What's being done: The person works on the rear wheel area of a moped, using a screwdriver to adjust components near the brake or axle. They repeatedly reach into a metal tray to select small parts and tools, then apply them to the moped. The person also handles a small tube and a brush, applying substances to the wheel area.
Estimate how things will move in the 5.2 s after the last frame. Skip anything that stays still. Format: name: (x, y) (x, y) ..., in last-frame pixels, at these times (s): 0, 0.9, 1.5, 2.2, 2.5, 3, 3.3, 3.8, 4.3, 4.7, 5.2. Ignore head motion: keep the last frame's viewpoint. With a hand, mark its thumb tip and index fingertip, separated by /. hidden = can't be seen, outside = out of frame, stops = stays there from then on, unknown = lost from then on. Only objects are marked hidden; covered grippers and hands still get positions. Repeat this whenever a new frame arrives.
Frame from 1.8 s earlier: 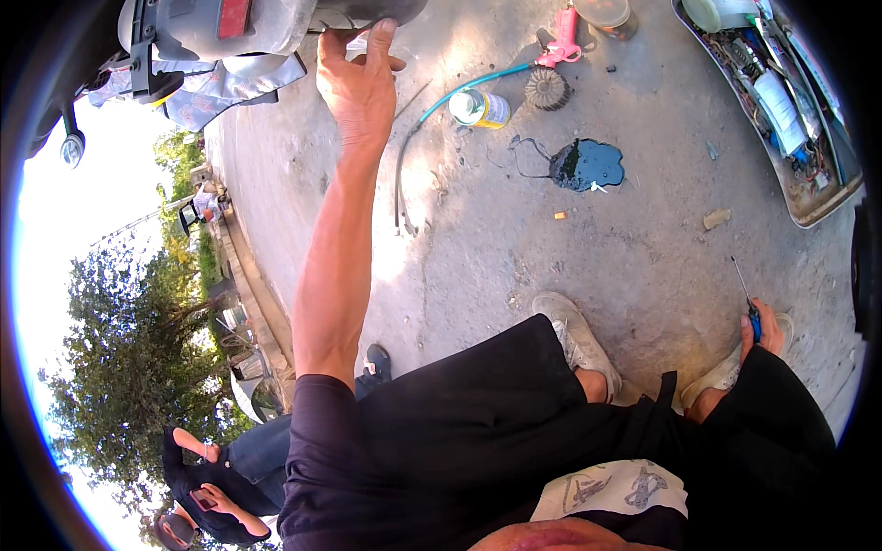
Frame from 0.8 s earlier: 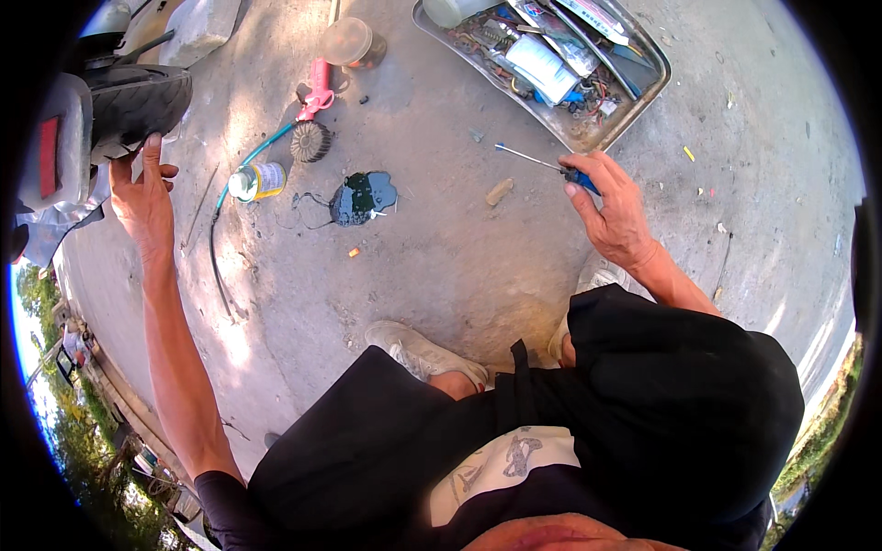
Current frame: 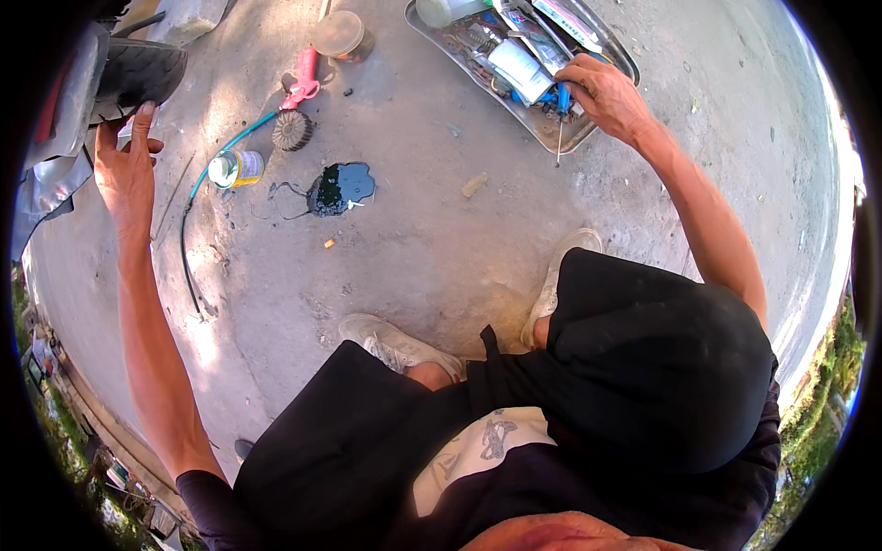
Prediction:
blue-handled screwdriver with silver shaft: (561, 116) (533, 135) stops
blue-handled screwdriver with dark shaft: hidden (545, 83) (555, 59) (497, 31) (336, 71) (211, 91) (196, 97) (197, 88) (178, 83) (172, 90) (185, 87)
left hand: (152, 102)/(135, 111) (178, 84)/(159, 89) (156, 84)/(140, 88) (155, 93)/(139, 104) (158, 92)/(136, 101) (161, 92)/(142, 100) (157, 94)/(136, 100) (156, 93)/(136, 103) (157, 94)/(136, 102) (156, 92)/(136, 98) (152, 91)/(138, 106)
right hand: (571, 89)/(562, 79) (570, 90)/(543, 67) (567, 67)/(559, 41) (522, 31)/(494, 16) (342, 81)/(335, 64) (207, 107)/(208, 86) (197, 113)/(191, 90) (201, 100)/(192, 79) (173, 91)/(174, 88) (177, 87)/(174, 81) (195, 89)/(191, 65)

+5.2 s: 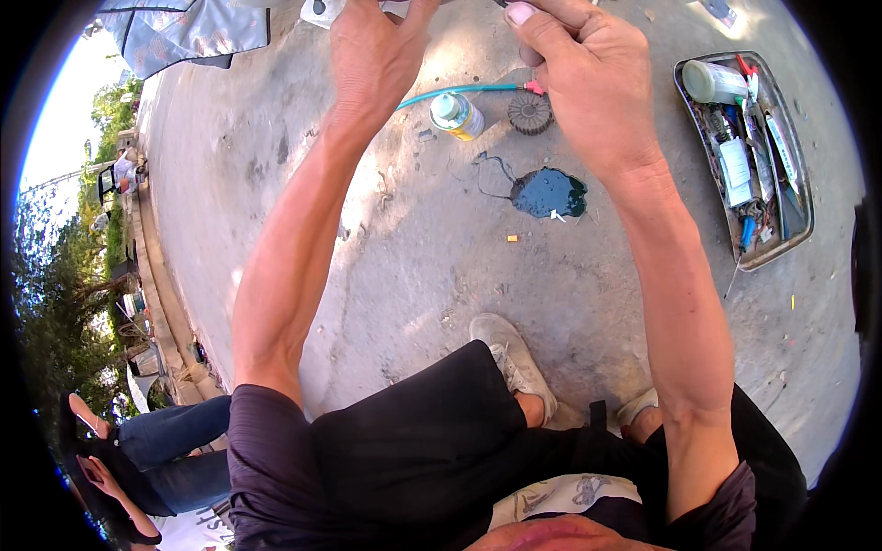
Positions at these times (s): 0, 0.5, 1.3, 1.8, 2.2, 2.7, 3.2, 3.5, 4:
blue-handled screwdriver with dark shaft: (506, 6) (557, 31) (546, 27) (540, 30) (520, 40) (527, 51) stops
right hand: (527, 16)/outside (565, 45)/(553, 16) (530, 35)/outside (534, 35)/outside (503, 35)/outside stops

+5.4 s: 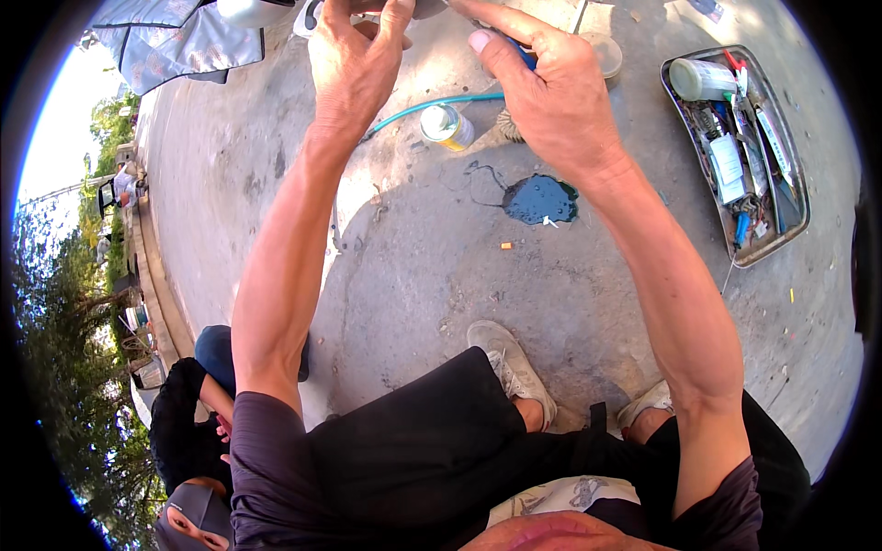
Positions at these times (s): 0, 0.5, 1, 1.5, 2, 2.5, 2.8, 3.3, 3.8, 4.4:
blue-handled screwdriver with dark shaft: (510, 43) (509, 35) (527, 42) (549, 24) (672, 83) (650, 92) hidden hidden hidden hidden
left hand: outside outside outside (391, 14)/(378, 41) (387, 9)/(364, 1) (382, 6)/(364, 22) (374, 5)/(358, 14) (365, 15)/(354, 7) (372, 1)/(341, 20) (365, 0)/(342, 12)
right hand: (489, 39)/(470, 10) (494, 25)/outside (501, 33)/outside (597, 65)/(571, 44) (702, 136)/(682, 105) (675, 155)/(645, 118) (678, 155)/(658, 129) (661, 152)/(652, 132) (631, 144)/(627, 131) (597, 199)/(600, 184)

